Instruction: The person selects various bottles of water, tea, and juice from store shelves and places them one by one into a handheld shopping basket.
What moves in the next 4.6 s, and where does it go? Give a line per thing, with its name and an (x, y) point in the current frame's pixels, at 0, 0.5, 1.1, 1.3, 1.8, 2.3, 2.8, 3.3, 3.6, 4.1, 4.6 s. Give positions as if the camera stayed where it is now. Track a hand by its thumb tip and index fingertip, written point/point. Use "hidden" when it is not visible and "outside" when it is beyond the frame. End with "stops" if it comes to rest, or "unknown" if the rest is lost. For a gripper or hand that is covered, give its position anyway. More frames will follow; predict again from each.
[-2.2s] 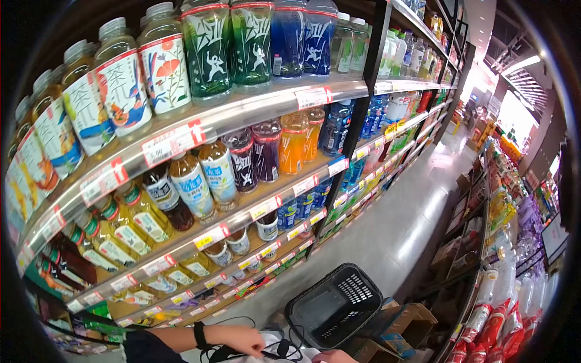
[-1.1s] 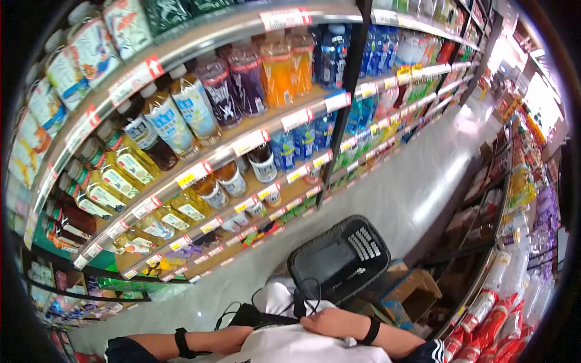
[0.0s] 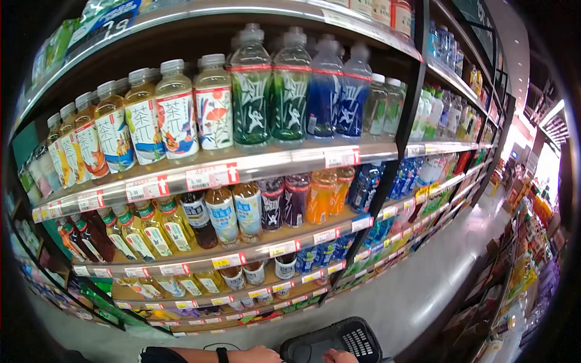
green sports drink bottle: (251, 89) (255, 80) (268, 75) (298, 95) (370, 294) (342, 347) (319, 355) (306, 349) (303, 347) stops
left hand: outside (259, 103)/(240, 67) (274, 79)/(241, 37) (299, 107)/(284, 49) (385, 298)/(398, 267) (350, 349)/(357, 334) (322, 352)/(329, 346) (310, 353)/(313, 347) (310, 349)/(311, 345) (310, 348)/(310, 346) (336, 345)/(341, 344)
right hand: (327, 358)/(330, 355) (262, 139)/(274, 107) (243, 110)/(276, 87) (264, 107)/(284, 92) (347, 305)/(357, 274) (342, 348)/(356, 339) (319, 354)/(329, 347) (307, 349)/(315, 347) (304, 348)/(312, 345) (305, 347)/(309, 346) (348, 350)/(350, 345)

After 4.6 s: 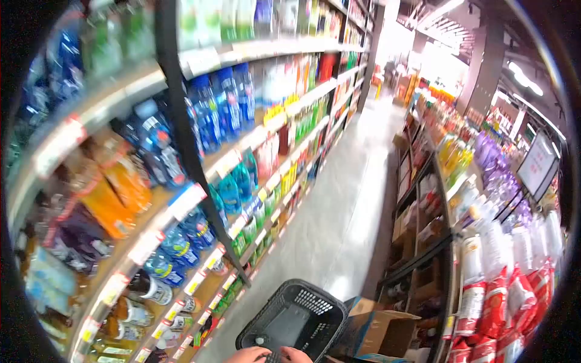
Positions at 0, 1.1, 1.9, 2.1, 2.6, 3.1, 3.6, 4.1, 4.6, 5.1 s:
green sports drink bottle: hidden hidden hidden (197, 354) outside (274, 345) stops

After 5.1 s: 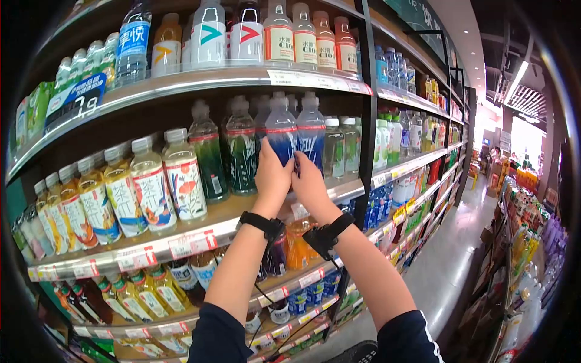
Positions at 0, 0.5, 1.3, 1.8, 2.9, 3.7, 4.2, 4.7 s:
blue sports drink bottle: (281, 134) (270, 146) outside outside outside outside stops
black plastic shopping basket: (356, 355) (356, 355) (356, 355) (356, 355) (356, 355) outside outside (368, 357)
left hand: (292, 159)/(265, 138) (290, 166)/(264, 144) outside/(380, 359) outside outside outside outside (335, 362)/(338, 361)
right hand: (292, 170)/(298, 152) (285, 174)/(289, 141) (386, 362)/(379, 362) outside outside outside outside outside

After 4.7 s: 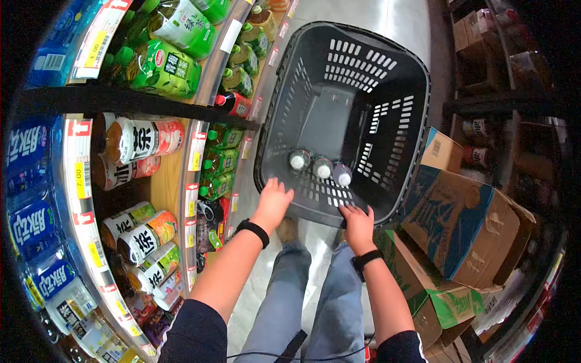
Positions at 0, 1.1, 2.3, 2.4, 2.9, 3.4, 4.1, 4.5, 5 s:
blue sports drink bottle: hidden hidden hidden hidden hidden hidden (360, 104) (351, 115) (350, 122)
black plastic shopping basket: (343, 125) (338, 61) (329, 70) stops
left hand: (283, 199)/(289, 190) (277, 148)/(301, 95) unknown
right hand: (351, 220)/(342, 207) (369, 163)/(356, 125) unknown

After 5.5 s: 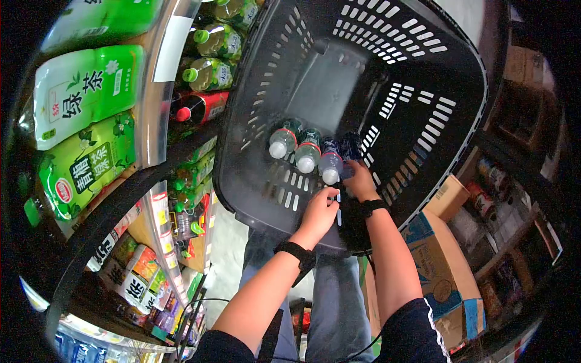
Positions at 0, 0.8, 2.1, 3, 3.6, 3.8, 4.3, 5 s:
blue sports drink bottle: (351, 152) hidden hidden hidden (352, 168) stops
left hand: (335, 203)/(337, 192) outside/(241, 356) unknown
right hand: (345, 180)/(348, 161) outside unknown

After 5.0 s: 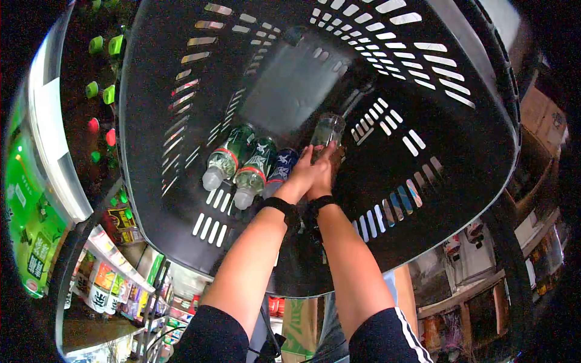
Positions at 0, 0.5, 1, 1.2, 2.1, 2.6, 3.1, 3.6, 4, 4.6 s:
clear bottle with green label: hidden hidden hidden hidden hidden hidden hidden outside (347, 171) (302, 92)
left hand: (324, 160)/(317, 147) (288, 232)/(285, 223) unknown
right hand: (328, 147)/(319, 144) (296, 211)/(299, 209) unknown

